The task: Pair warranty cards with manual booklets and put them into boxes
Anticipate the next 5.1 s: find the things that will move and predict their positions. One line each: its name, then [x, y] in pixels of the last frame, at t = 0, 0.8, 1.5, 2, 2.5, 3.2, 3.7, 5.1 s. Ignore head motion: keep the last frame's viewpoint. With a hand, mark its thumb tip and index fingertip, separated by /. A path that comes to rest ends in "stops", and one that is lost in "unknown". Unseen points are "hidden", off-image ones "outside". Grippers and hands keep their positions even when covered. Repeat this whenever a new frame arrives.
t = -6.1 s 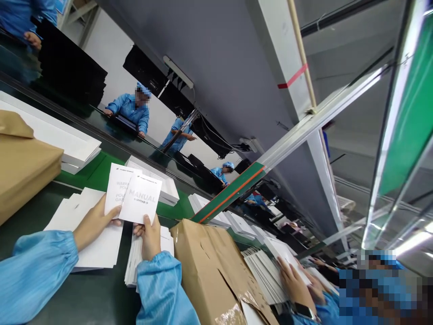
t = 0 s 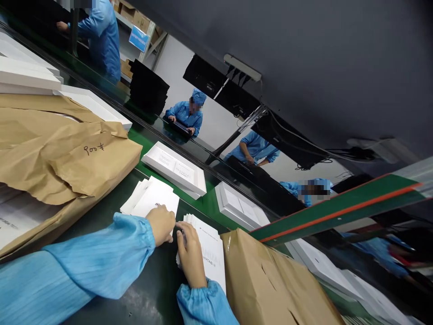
white warranty card: [157, 199] [196, 215] [173, 192] [174, 199] [167, 200] [176, 192] [175, 190] [173, 189]
white manual booklet: [210, 253] [210, 253] [209, 258] [187, 199] [188, 199] [196, 198] [196, 195] [193, 196]
left hand: [171, 240]/[172, 221] [188, 202]/[188, 204] [168, 185]/[170, 182] [177, 192]/[178, 185] [176, 198]/[177, 186] [179, 200]/[180, 196] stops
right hand: [180, 231]/[174, 222] [207, 226]/[202, 215] [207, 267]/[204, 265] [192, 216]/[188, 205] [192, 214]/[202, 201] [197, 214]/[193, 211] [194, 215]/[189, 212] [195, 214]/[189, 215]

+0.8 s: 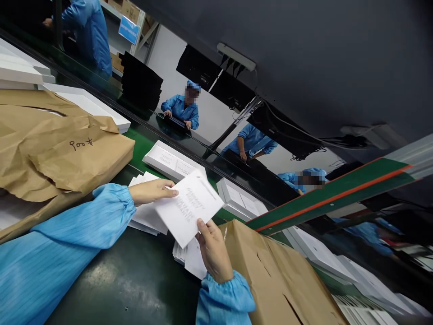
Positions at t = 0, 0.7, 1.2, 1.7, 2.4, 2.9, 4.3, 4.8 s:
white warranty card: [189, 207] [167, 186] [167, 192] [161, 194] [170, 185] [169, 183] stops
white manual booklet: [194, 259] [202, 248] [178, 190] [181, 191] [190, 190] stops
left hand: [180, 194]/[181, 196] [162, 179]/[164, 176] [170, 185]/[172, 178] [169, 191]/[171, 179] [172, 193]/[175, 189] stops
right hand: [201, 217]/[195, 206] [202, 258]/[199, 256] [185, 208]/[182, 198] [186, 206]/[197, 193] [191, 207]/[188, 204] [188, 207]/[183, 205] [190, 206]/[184, 208] [188, 206]/[183, 209]

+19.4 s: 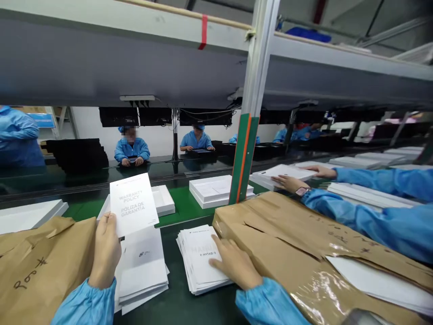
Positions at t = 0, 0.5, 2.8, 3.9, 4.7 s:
white warranty card: [134, 204] [126, 211] [161, 201] stops
white manual booklet: [205, 253] [206, 249] [165, 195] [160, 201] [160, 201]
white warranty card: [142, 259] [142, 259] [142, 259] [143, 249] [147, 222]
left hand: [116, 213]/[121, 213] [114, 219]/[119, 222] [115, 223]/[119, 221] [134, 244]/[131, 234] [144, 235]/[147, 228]
right hand: [213, 253]/[211, 234] [226, 241]/[226, 241] [178, 191]/[178, 191] [160, 257]/[160, 247] [156, 264]/[147, 252]

